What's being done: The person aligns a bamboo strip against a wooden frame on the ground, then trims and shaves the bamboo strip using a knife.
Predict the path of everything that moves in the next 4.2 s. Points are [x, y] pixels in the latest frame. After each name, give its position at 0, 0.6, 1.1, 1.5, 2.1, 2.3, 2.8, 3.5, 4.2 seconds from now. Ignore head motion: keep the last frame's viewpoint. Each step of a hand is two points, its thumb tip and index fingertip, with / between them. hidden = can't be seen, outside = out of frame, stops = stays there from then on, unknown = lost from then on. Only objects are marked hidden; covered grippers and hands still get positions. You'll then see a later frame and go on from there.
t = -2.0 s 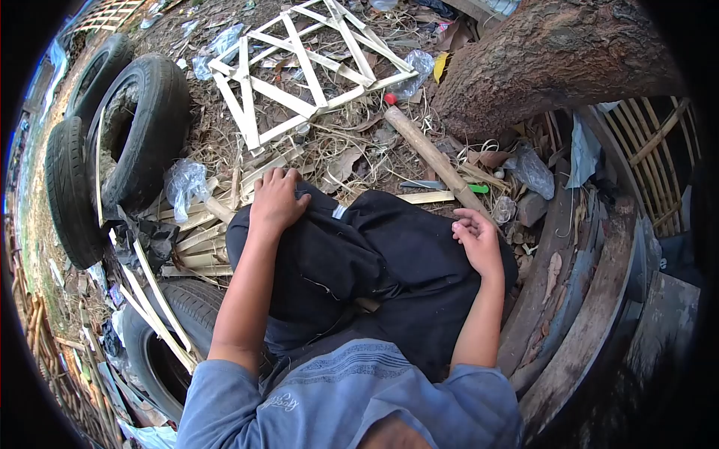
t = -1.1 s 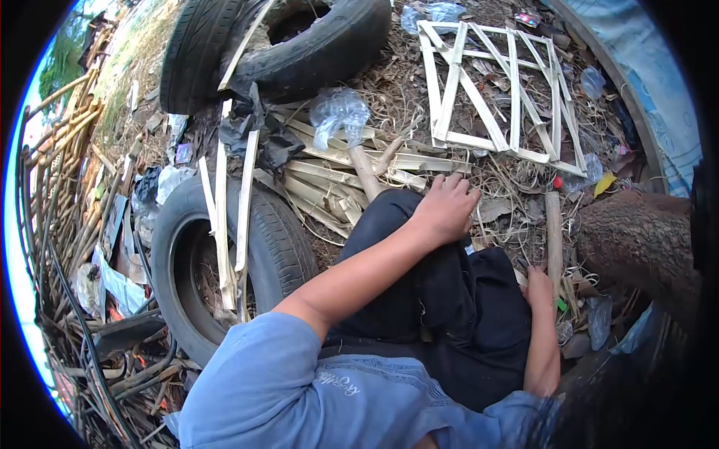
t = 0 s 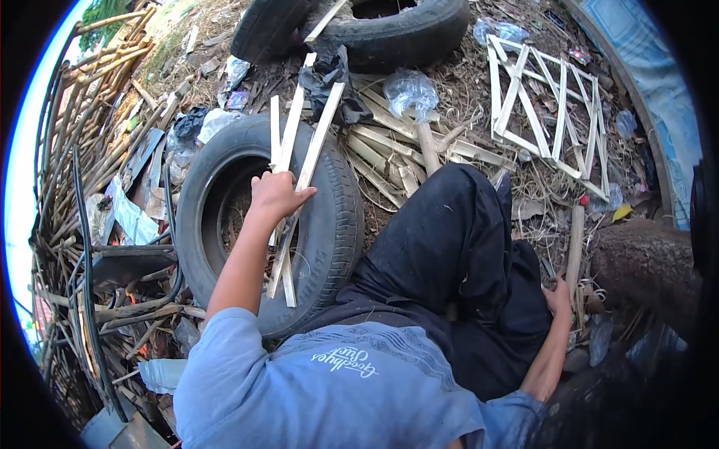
bamboo strip with dark patch: [304, 185] [353, 178] [533, 277] [553, 280] [514, 181] [513, 184] [511, 181] [539, 171] [578, 196]
green-handled knife: [605, 318] [605, 318] [605, 318] [605, 318] [605, 318] [605, 318] [578, 286] [588, 311] [558, 335]
left hand: [312, 194]/[290, 191] [366, 195]/[357, 187] [545, 301]/[543, 286] [503, 308]/[492, 300] [470, 243]/[458, 256] [476, 242]/[460, 253] [473, 233]/[462, 251] [504, 221]/[482, 224] [519, 173]/[512, 160]
right hand: [545, 292]/[552, 282] [549, 283]/[556, 276] [576, 283]/[569, 265] [581, 284]/[575, 278] [576, 314]/[585, 310] [565, 328]/[570, 327] [571, 316]/[574, 309] [575, 351]/[584, 350] [591, 199]/[581, 189]

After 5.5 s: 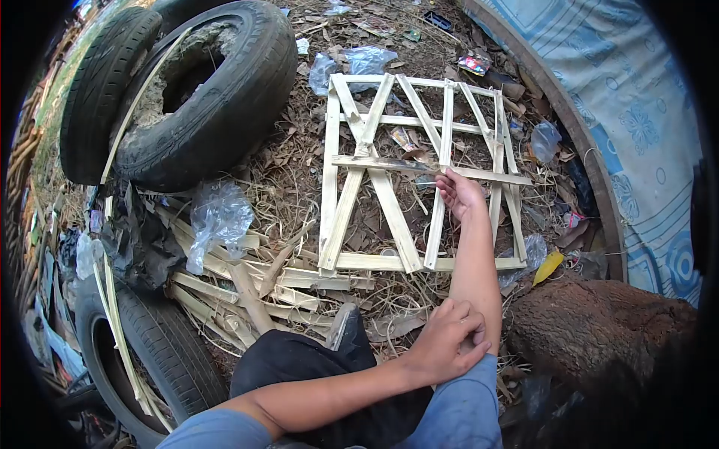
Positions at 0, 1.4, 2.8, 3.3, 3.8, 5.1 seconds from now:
bamboo strip with dark patch: [430, 169] [455, 174] [427, 172] [514, 249] [474, 378] [384, 359]
green-handled knife: [476, 418] [476, 418] hidden hidden hidden [491, 401]
left hand: [485, 342]/[472, 338] [485, 351]/[475, 348] [486, 343]/[472, 338] [419, 341]/[424, 283] outside/[342, 439] [297, 413]/[273, 429]
right hand: [448, 169]/[442, 173] [455, 175]/[449, 181] [452, 173]/[452, 180] [529, 247]/[517, 247] [491, 374]/[480, 360] [484, 421]/[492, 415]

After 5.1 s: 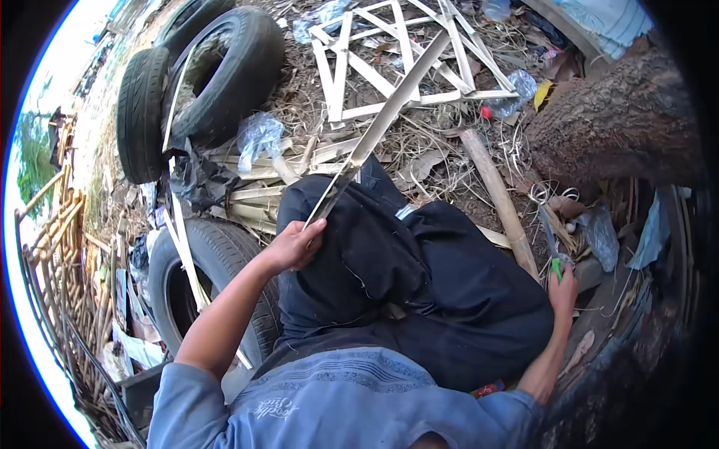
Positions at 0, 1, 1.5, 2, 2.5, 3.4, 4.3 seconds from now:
bamboo strip with dark patch: [374, 135] [356, 174] [356, 169] [362, 170] [367, 169] [357, 172] [367, 161]
green-handled knife: [553, 247] [332, 179] [347, 173] [383, 123] [467, 60] [346, 190] [382, 105]
left hand: [321, 218]/[303, 248] [293, 263]/[279, 287] [305, 260]/[298, 282] [307, 262]/[300, 284] [305, 262]/[298, 286] [304, 263]/[302, 276] [308, 262]/[303, 278]
right hand: [554, 273]/[561, 267] [350, 206]/[374, 212] [374, 168]/[401, 169] [395, 143]/[419, 146] [464, 79]/[483, 100] [354, 198]/[386, 195] [389, 122]/[422, 132]

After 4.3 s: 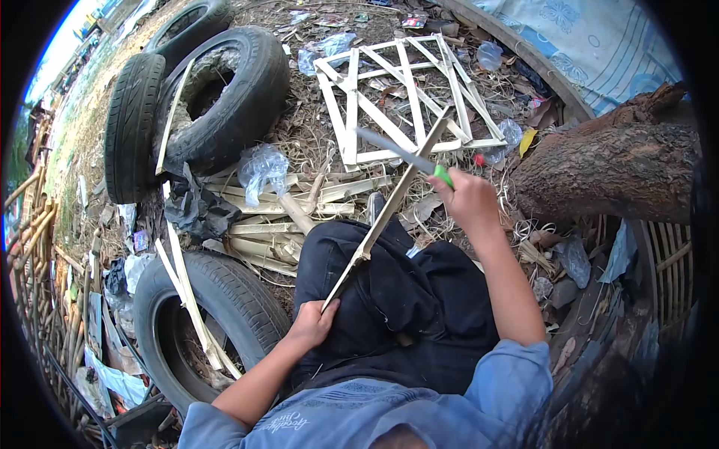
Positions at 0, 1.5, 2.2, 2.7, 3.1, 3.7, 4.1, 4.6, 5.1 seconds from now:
bamboo strip with dark patch: [390, 208] [395, 206] [380, 210] [380, 210] [373, 204] [382, 202] [384, 201] [384, 211] [384, 209]
green-handled knife: [410, 158] [358, 240] [361, 224] [353, 229] [378, 181] [352, 227] [376, 191] [364, 241] [422, 160]
right hand: [429, 180]/[451, 189] [379, 257]/[400, 260] [395, 218]/[417, 221] [374, 247]/[398, 248] [399, 199]/[425, 204] [384, 234]/[413, 233] [401, 206]/[427, 210] [388, 256]/[415, 256] [440, 179]/[460, 194]

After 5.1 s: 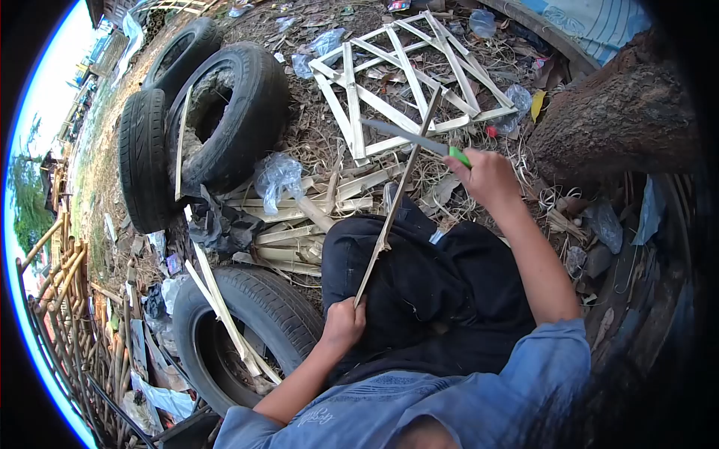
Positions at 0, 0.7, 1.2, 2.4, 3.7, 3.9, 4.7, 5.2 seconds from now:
bamboo strip with dark patch: [398, 199] [388, 194] [399, 194] [395, 214] [373, 229] [381, 221] [389, 218] [391, 216]
green-handled knife: [424, 143] [391, 191] [426, 129] [395, 218] [412, 238] [406, 213] [401, 225] [402, 214]
right hand: [444, 159]/[470, 171] [410, 204]/[434, 205] [446, 167]/[445, 180] [423, 240]/[435, 260] [422, 243]/[433, 266] [426, 239]/[433, 259] [420, 246]/[433, 257] [424, 241]/[438, 262]

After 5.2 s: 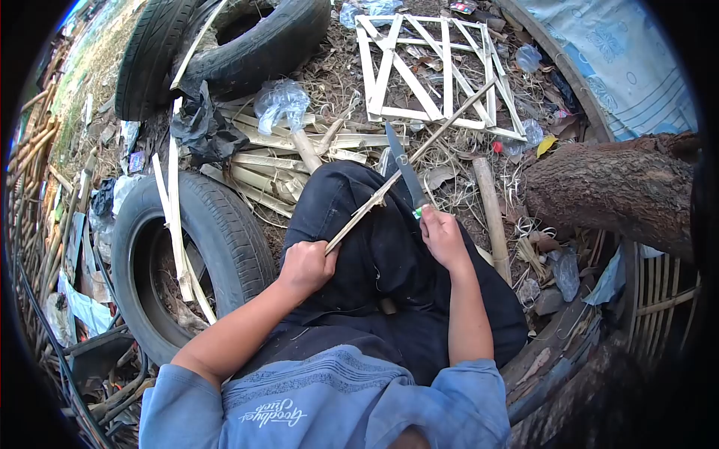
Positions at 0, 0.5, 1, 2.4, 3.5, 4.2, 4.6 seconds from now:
bamboo strip with dark patch: [406, 167] [413, 165] [415, 165] [357, 222] [357, 222] [357, 222] [379, 175]
green-handled knife: [408, 174] [410, 177] [405, 179] [503, 280] [507, 276] stops
left hand: [338, 246]/[323, 258] [336, 246]/[322, 258] [336, 245]/[323, 258] outside/[361, 442] outside [403, 293]/[418, 247] [325, 184]/[305, 167]
right hand: [420, 207]/[423, 234] [423, 208]/[423, 242] [421, 210]/[423, 234] [492, 308]/[499, 301] [491, 306]/[498, 300] [494, 304]/[504, 298] [498, 306]/[503, 302]

